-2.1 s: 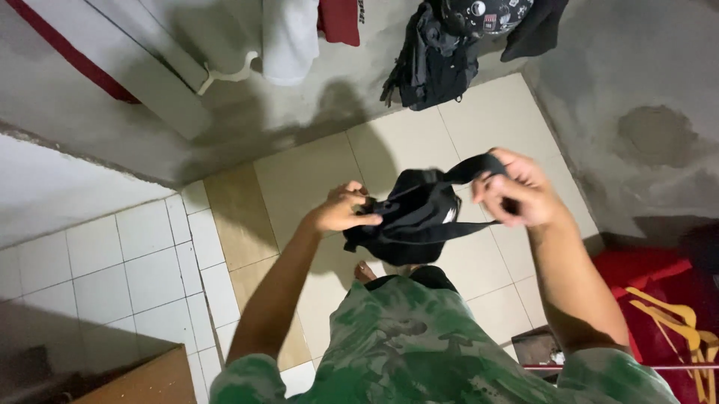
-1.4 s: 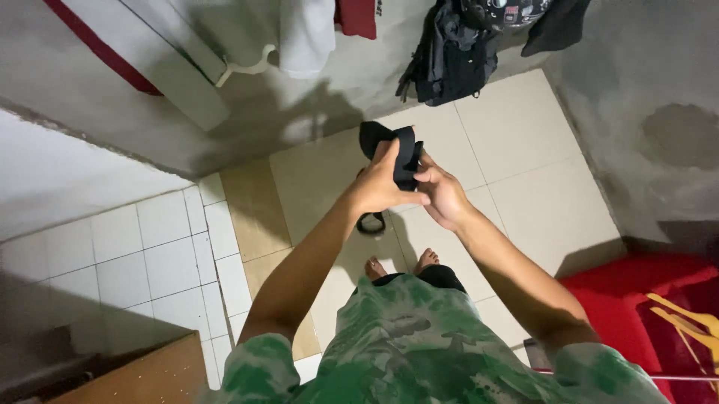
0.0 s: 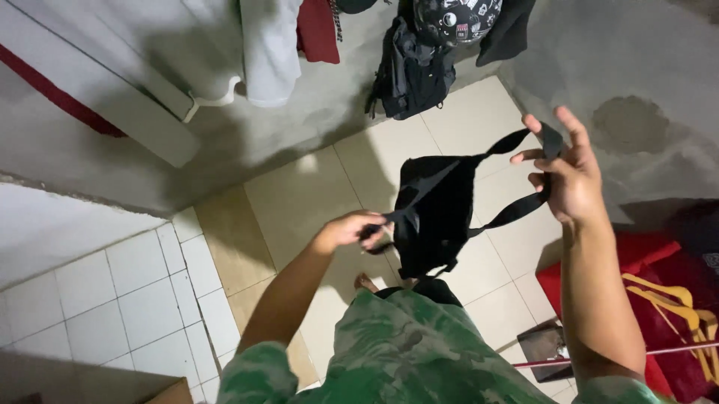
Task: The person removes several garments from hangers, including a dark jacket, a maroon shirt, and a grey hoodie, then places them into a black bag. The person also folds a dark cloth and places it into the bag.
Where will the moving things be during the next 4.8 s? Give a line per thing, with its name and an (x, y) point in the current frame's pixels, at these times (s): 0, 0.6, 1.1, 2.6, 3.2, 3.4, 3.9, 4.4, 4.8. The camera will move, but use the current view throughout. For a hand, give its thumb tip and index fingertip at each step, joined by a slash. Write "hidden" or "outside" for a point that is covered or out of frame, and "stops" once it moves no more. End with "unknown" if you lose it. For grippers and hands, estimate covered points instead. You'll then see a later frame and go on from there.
black tote bag with kangaroo logo: (436, 215) (329, 198) (349, 242) outside outside (345, 9) (382, 115) (377, 191) (480, 229)
black Puma backpack: hidden hidden hidden outside outside outside (386, 32) (402, 123) (529, 212)
black bag with purple stripe: hidden hidden hidden outside outside outside (416, 101) (442, 166) (542, 257)
left hand: (385, 222)/(386, 231) (377, 212)/(360, 191) (307, 195)/(306, 165) outside outside outside (346, 74)/(333, 71) (357, 149)/(348, 153) (498, 205)/(488, 205)
right hand: (537, 171)/(553, 116) (369, 201)/(369, 162) (365, 168)/(349, 148) outside outside outside outside (493, 136)/(495, 132) (572, 231)/(592, 201)

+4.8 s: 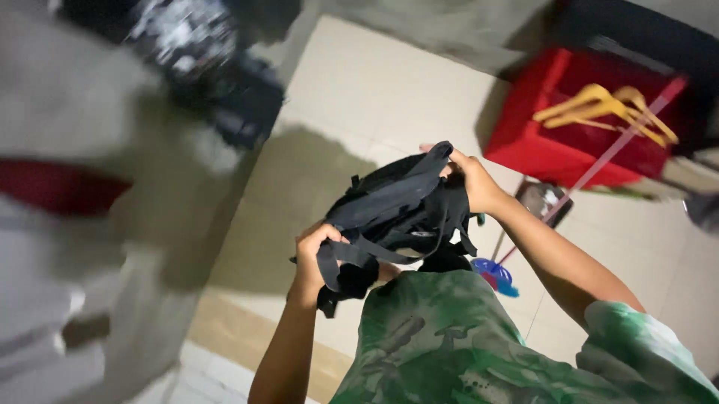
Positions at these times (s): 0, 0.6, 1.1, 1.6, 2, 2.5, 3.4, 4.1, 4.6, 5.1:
black tote bag with kangaroo logo: (346, 275) (663, 116) outside outside outside outside (208, 227) outside outside outside
black Puma backpack: (391, 196) (555, 114) (633, 30) (651, 35) stops
black bag with purple stripe: (429, 228) (607, 172) (652, 95) (651, 101) stops
teal and orange patterned bandana: hidden (633, 217) (649, 177) (660, 148) stops
left hand: (347, 236)/(337, 247) (625, 80)/(599, 93) outside outside outside (639, 21)/outside (110, 181)/(22, 166) unknown
right hand: (431, 192)/(427, 152) (694, 100)/(702, 93) (685, 99)/(714, 90) (714, 33)/outside outside outside (127, 83)/(74, 64) unknown

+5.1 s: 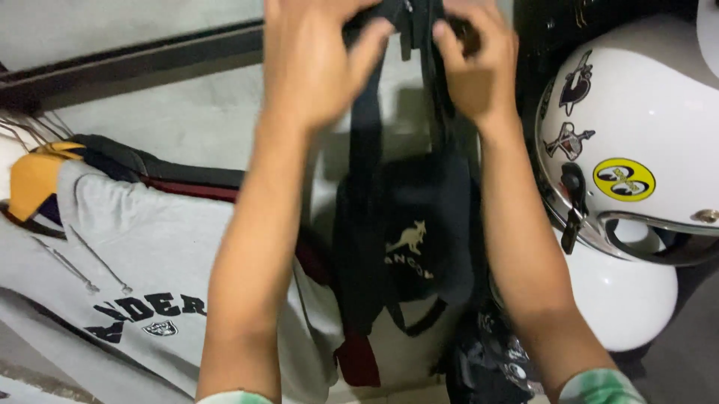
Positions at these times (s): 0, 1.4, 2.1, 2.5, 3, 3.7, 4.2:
black tote bag with kangaroo logo: (407, 233) (405, 225) outside stops
right hand: (437, 30)/(443, 14) (416, 240)/(428, 205) outside outside unknown

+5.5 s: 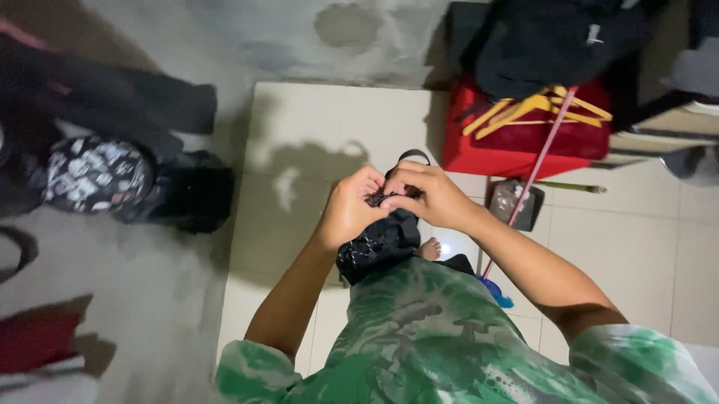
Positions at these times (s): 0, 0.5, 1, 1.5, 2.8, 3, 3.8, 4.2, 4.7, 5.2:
black bag with purple stripe: (379, 238) (296, 223) (223, 271) (293, 231) (251, 232) (248, 235) (489, 327) outside outside outside
beige garment: hidden hidden hidden (274, 240) (441, 216) (351, 234) outside outside outside hidden
teal and orange patterned bandana: hidden (313, 157) hidden hidden (284, 273) (291, 270) (362, 379) outside outside hidden
left hand: (392, 206)/(383, 183) (204, 264)/(191, 262) (190, 245)/(159, 231) (213, 248)/(223, 250) (208, 240)/(210, 222) (250, 225)/(251, 222) (480, 358)/(461, 351) outside outside outside
right hand: (379, 202)/(385, 194) (402, 138)/(407, 140) (247, 233)/(271, 237) (324, 171)/(336, 172) (465, 267)/(465, 265) (366, 223)/(377, 195) outside outside outside outside

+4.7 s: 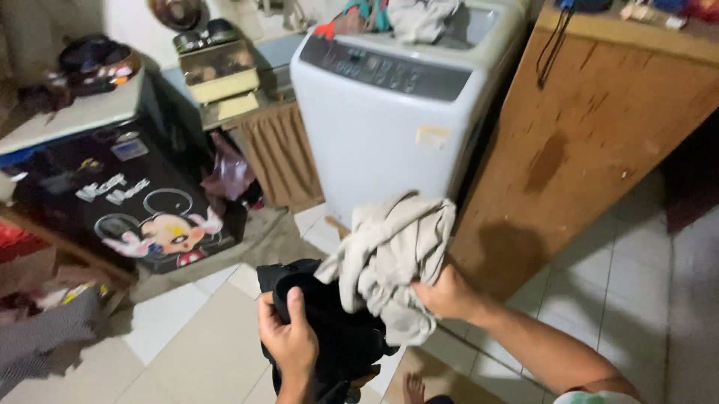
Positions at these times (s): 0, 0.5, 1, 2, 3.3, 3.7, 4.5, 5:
black bag with purple stripe: (331, 331) (374, 220) (329, 239) outside outside outside outside outside
beige garment: (391, 260) (429, 22) hidden hidden hidden hidden hidden hidden
teal and orange patterned bandana: (362, 379) hidden hidden hidden hidden hidden outside outside
left hand: (291, 294)/(292, 308) (323, 208)/(323, 223) (272, 228)/(274, 238) outside outside outside outside outside
right hand: (409, 273)/(410, 268) (416, 82)/(419, 35) (370, 230)/(357, 215) outside outside outside outside outside

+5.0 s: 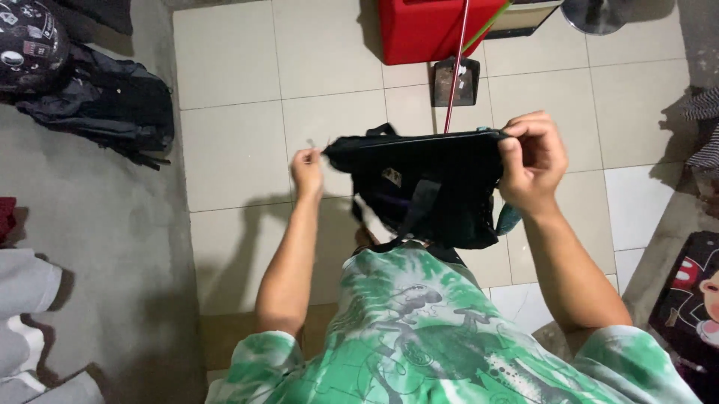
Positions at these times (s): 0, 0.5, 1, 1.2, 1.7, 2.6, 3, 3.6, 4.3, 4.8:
black bag with purple stripe: (425, 189) (388, 205) (324, 221) (339, 226) (346, 215) (317, 189) (329, 195) (351, 197) (316, 198) (482, 231)
teal and orange patterned bandana: (508, 217) (413, 142) (351, 166) (341, 155) (361, 181) (366, 201) (384, 188) (394, 147) (442, 176) (511, 217)
left hand: (319, 150)/(318, 149) (366, 174)/(361, 180) (353, 190)/(340, 166) (343, 190)/(329, 175) (363, 199)/(361, 192) (358, 189)/(362, 182) (364, 200)/(354, 194) (322, 161)/(325, 153) (388, 197)/(382, 172) (488, 214)/(480, 196)
right hand: (496, 137)/(497, 136) (419, 151)/(414, 125) (358, 168)/(364, 152) (357, 176)/(373, 161) (404, 219)/(399, 228) (381, 182)/(372, 176) (396, 166)/(398, 162) (443, 142)/(431, 136) (459, 173)/(461, 145) (504, 241)/(519, 243)

